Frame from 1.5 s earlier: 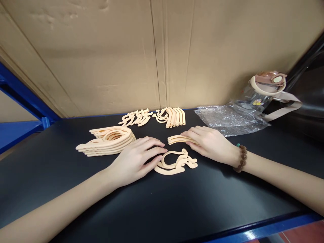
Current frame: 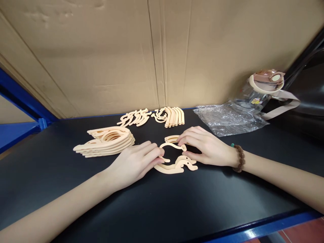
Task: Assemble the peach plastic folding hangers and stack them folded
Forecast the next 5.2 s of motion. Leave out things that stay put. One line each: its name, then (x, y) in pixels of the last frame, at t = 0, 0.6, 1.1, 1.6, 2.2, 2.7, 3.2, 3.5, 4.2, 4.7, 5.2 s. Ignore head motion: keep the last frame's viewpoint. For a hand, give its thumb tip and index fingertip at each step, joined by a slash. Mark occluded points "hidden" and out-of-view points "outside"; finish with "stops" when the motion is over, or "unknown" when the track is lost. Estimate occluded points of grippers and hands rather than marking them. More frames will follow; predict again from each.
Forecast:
peach plastic hanger hook: (169, 144) (168, 142) (168, 143) (173, 145) (175, 148) (181, 130) (179, 135) (178, 139) (182, 131) (179, 136) (180, 136)
peach plastic curved hanger arm: (177, 140) (177, 140) (177, 140) (177, 140) (177, 140) (186, 142) (181, 147) (181, 148) (169, 156) (141, 169) (139, 178)
left hand: (163, 159)/(162, 158) (162, 160)/(159, 155) (162, 159)/(159, 154) (159, 156)/(161, 157) (160, 159)/(166, 156) (165, 163)/(171, 146) (159, 151)/(164, 144) (160, 151)/(160, 148) (153, 140)/(153, 140) (156, 140)/(159, 141) (160, 146)/(164, 144)
right hand: (184, 153)/(180, 148) (184, 160)/(180, 150) (183, 166)/(184, 158) (185, 178)/(174, 142) (185, 187)/(176, 158) (182, 153)/(181, 138) (181, 162)/(178, 145) (181, 165)/(177, 149) (183, 154)/(179, 139) (181, 160)/(178, 146) (182, 158)/(177, 149)

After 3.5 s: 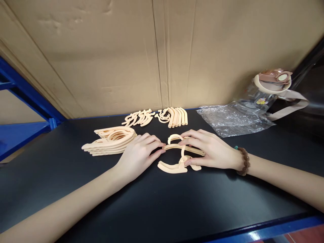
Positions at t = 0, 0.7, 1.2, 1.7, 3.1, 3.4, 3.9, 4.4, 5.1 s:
peach plastic hanger hook: (181, 138) (185, 131) (183, 136) stops
peach plastic curved hanger arm: (184, 148) (174, 155) (147, 167) (145, 175) (160, 150) (168, 156) (167, 159) (168, 161) (169, 161)
left hand: (164, 150)/(164, 147) (158, 139)/(157, 140) (160, 139)/(163, 140) (164, 145)/(168, 144) (157, 150)/(156, 162) (168, 159)/(170, 158) (171, 162)/(175, 158) (172, 163)/(175, 162) (172, 164)/(181, 157)
right hand: (185, 164)/(181, 149) (187, 153)/(183, 139) (185, 160)/(182, 146) (186, 157)/(180, 149) (186, 158)/(182, 149) (186, 156)/(182, 149) (186, 155)/(181, 148) (186, 159)/(180, 154) (186, 162)/(180, 154)

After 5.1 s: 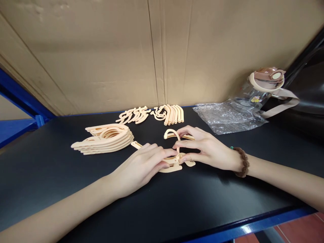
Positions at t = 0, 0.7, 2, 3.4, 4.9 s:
peach plastic hanger hook: (178, 135) (179, 132) (165, 130) (165, 131) (170, 133)
peach plastic curved hanger arm: (163, 159) (161, 158) (156, 154) (142, 166) (146, 168)
peach plastic curved hanger arm: (186, 136) (186, 136) (180, 137) (177, 150) (174, 155)
left hand: (166, 162)/(176, 155) (167, 161)/(173, 154) (164, 154)/(161, 149) (164, 148)/(164, 156) (167, 154)/(166, 160)
right hand: (180, 160)/(175, 152) (180, 158)/(176, 145) (186, 136)/(181, 136) (179, 154)/(180, 151) (181, 151)/(177, 152)

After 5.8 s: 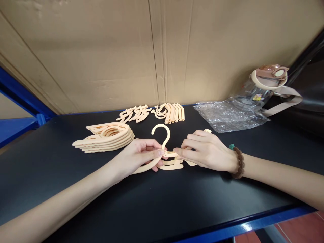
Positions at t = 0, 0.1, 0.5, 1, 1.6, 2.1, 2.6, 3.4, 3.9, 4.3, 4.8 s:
peach plastic hanger hook: (168, 130) (167, 129) (166, 129) (167, 130) (174, 132) (173, 131) (180, 121) (179, 133) (180, 135) stops
peach plastic curved hanger arm: (149, 165) (149, 165) (150, 164) (150, 165) (149, 162) (151, 165) (176, 152) (181, 146) stops
peach plastic curved hanger arm: (175, 155) (175, 153) (176, 153) (176, 155) (183, 149) (179, 133) (185, 121) (178, 128) (178, 130) stops
left hand: (167, 151)/(166, 158) (167, 151)/(166, 158) (167, 151)/(164, 157) (169, 153)/(165, 159) (171, 158)/(162, 166) (169, 159)/(163, 164) (167, 155)/(169, 153) (158, 148)/(163, 148) (156, 148)/(163, 150) (156, 147)/(165, 149) (155, 149)/(172, 148)
right hand: (183, 150)/(178, 152) (182, 151)/(179, 152) (180, 156)/(181, 152) (180, 158)/(181, 155) (181, 156)/(179, 148) (182, 157)/(172, 147) (190, 134)/(191, 135) (193, 131)/(186, 135) stops

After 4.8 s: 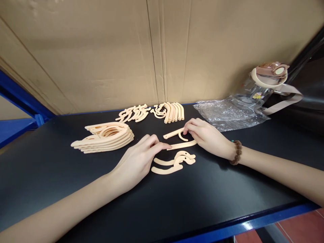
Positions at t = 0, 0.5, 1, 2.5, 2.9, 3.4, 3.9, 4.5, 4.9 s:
peach notched hanger end piece: (175, 159) (178, 155) (177, 156) (172, 154) (169, 152) (165, 152) (162, 150) (161, 151) (157, 152)
peach notched hanger end piece: (178, 166) (177, 164) (172, 174) (177, 161) stops
left hand: (154, 149)/(171, 148) (171, 168)/(179, 161) (177, 183)/(179, 162) (160, 157)/(159, 161) (158, 153)/(157, 159) (156, 151)/(154, 159) (155, 148)/(152, 157) (154, 147)/(148, 159) (163, 152)/(144, 161)
right hand: (192, 131)/(185, 136) (192, 131)/(185, 136) (187, 133)/(183, 137) (184, 139)/(183, 141) (184, 140)/(184, 141) (185, 149)/(187, 144) (184, 148)/(189, 146) (184, 145)/(189, 143) (183, 144)/(187, 142)

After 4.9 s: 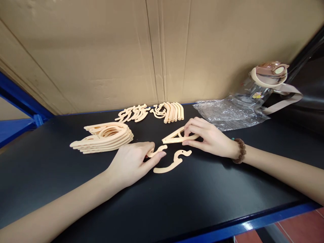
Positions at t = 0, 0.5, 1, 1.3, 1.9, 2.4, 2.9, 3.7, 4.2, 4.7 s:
peach plastic curved hanger arm: (180, 140) (179, 142) (179, 144) (179, 145) (179, 146) (177, 148) (176, 152) stops
peach notched hanger end piece: (157, 151) (154, 144) (157, 148) (154, 150) (155, 150) (154, 155) (156, 156) (159, 156) stops
left hand: (163, 152)/(144, 161) (158, 147)/(149, 155) (158, 149)/(150, 157) (165, 153)/(148, 158) (161, 150)/(152, 159) (165, 158)/(151, 160) (165, 159)/(154, 161) (166, 159)/(151, 164) (168, 160)/(152, 163) (167, 157)/(151, 160)
right hand: (183, 144)/(188, 141) (183, 145)/(186, 144) (183, 147)/(184, 145) (183, 148)/(184, 145) (184, 147)/(185, 145) (183, 151)/(184, 147) (182, 153)/(183, 148) (182, 153)/(188, 152) stops

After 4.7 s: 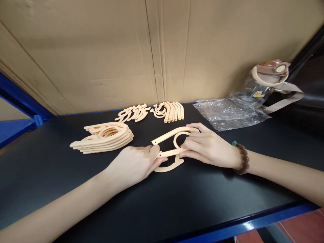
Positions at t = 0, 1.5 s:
peach plastic hanger hook: (175, 138) (181, 135)
peach plastic curved hanger arm: (175, 152) (180, 142)
peach notched hanger end piece: (157, 155) (161, 169)
left hand: (167, 158)/(150, 161) (167, 163)/(155, 170)
right hand: (182, 154)/(186, 153) (185, 146)/(190, 146)

